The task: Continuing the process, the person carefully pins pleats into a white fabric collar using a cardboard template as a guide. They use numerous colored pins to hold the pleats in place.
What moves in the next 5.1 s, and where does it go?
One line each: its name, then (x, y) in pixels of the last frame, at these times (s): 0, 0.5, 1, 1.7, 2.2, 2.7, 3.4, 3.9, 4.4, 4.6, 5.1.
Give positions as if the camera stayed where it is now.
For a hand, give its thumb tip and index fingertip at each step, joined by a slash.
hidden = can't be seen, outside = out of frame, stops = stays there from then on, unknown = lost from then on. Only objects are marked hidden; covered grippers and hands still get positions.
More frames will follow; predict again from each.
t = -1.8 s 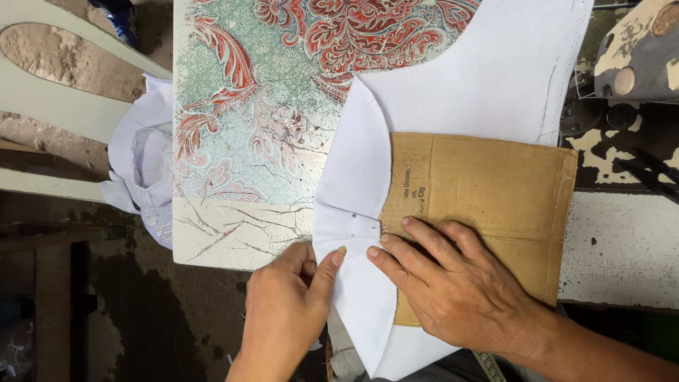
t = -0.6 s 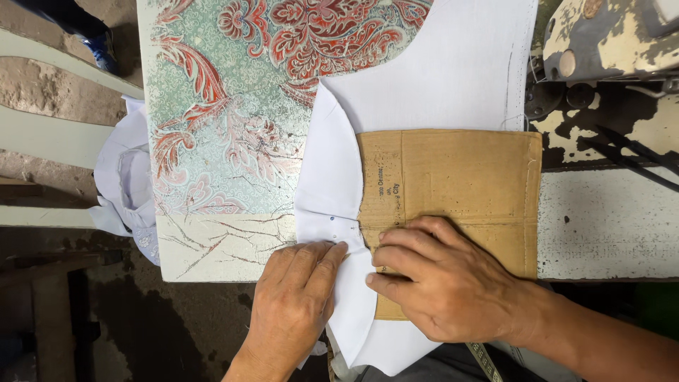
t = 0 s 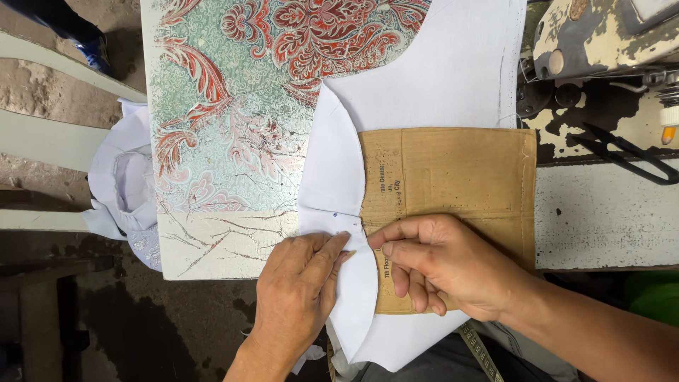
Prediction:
left hand: (344, 252)/(345, 231) (347, 254)/(342, 232) (347, 246)/(343, 226) (346, 244)/(340, 225) (344, 245)/(340, 228) (345, 251)/(338, 226) (340, 239)/(337, 223) (339, 235)/(339, 223) (336, 245)/(341, 231) (341, 242)/(345, 228) (358, 247)/(356, 231)
right hand: (389, 249)/(370, 250) (369, 251)/(359, 248) (374, 241)/(368, 245) (374, 241)/(369, 228) (371, 241)/(367, 242) (361, 242)/(357, 247) (366, 229)/(372, 238) (376, 227)/(368, 234) (361, 233)/(358, 228) (378, 281)/(360, 255) (382, 269)/(370, 245)

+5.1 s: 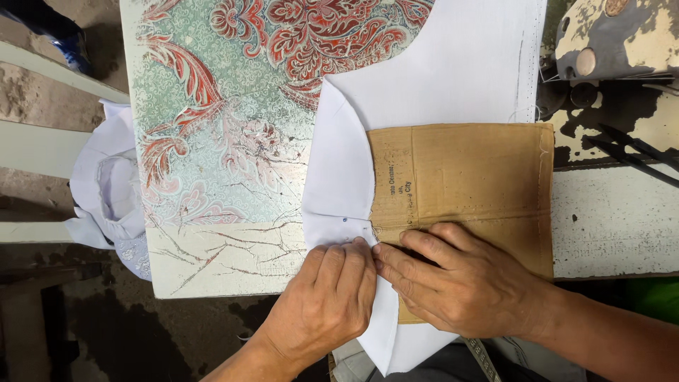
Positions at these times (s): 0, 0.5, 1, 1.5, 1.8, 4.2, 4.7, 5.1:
right hand: (396, 285)/(382, 258) (397, 288)/(384, 259) (400, 288)/(384, 252) (401, 276)/(386, 235) (401, 274)/(384, 233) unknown

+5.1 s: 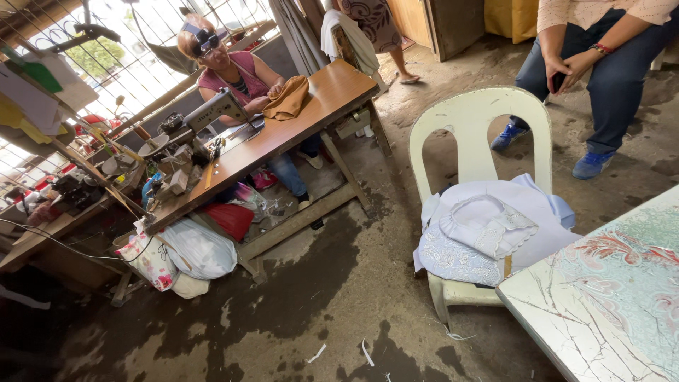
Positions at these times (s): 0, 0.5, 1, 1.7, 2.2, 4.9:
left hand: (566, 345)/(562, 349) outside outside outside outside unknown

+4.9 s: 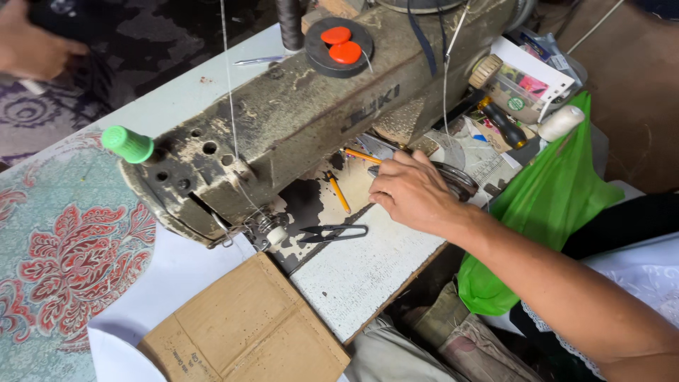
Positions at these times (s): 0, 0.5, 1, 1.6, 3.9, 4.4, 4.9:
yellow-headed pin: hidden (290, 311) outside outside hidden hidden hidden
right hand: (374, 193)/(378, 197) (298, 300)/(285, 299) outside outside unknown

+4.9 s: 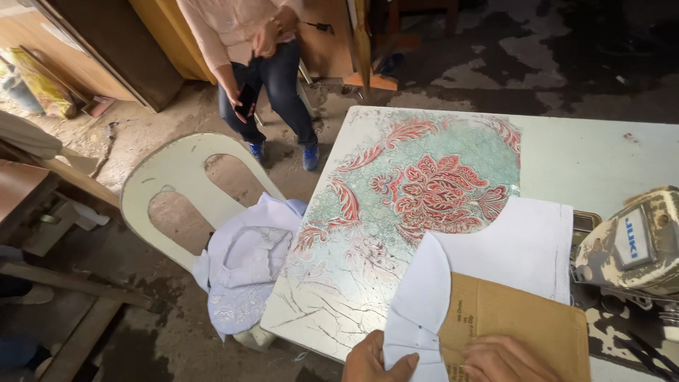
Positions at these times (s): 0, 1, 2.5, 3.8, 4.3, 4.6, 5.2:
left hand: (412, 358)/(404, 350) (415, 352)/(404, 357) (417, 353)/(406, 358) (413, 355)/(405, 359) (412, 353)/(406, 353) (411, 356)/(401, 360) (410, 355)/(390, 363)
right hand: (465, 357)/(468, 359) (440, 344)/(439, 345) (441, 338)/(445, 344) (440, 337)/(448, 352) (430, 346)/(438, 349) (430, 342)/(441, 357) (437, 345)/(433, 359)

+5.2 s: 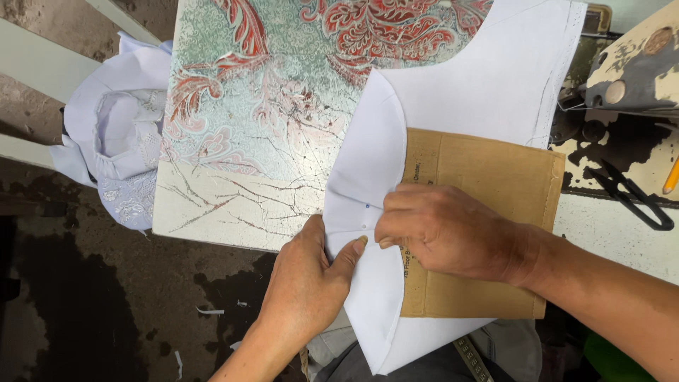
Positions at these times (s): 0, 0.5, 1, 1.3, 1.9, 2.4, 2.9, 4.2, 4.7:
white fabric garment piece with collar: (367, 183) (365, 179) (326, 118) (318, 116) (318, 131) (323, 166) (328, 165) (333, 165) (335, 166)
brown cardboard template: (477, 226) (477, 226) (392, 208) (387, 205) (401, 215) (434, 214) stops
yellow-headed pin: (376, 242) (356, 233) (334, 223) stops
left hand: (359, 241)/(335, 255) (350, 229)/(331, 259) (285, 146)/(247, 161) (295, 143)/(257, 164) (272, 179)/(277, 188) (290, 241)/(297, 214) (300, 244)/(306, 228) (326, 250)/(320, 260) (329, 248)/(316, 268)
right hand: (393, 226)/(389, 245) (375, 242)/(394, 226) (390, 266)/(370, 235) (385, 258)/(365, 232) (407, 262)/(384, 238) (343, 288)/(339, 292) (356, 262)/(370, 279) (360, 260)/(373, 260) (369, 235)/(361, 225)

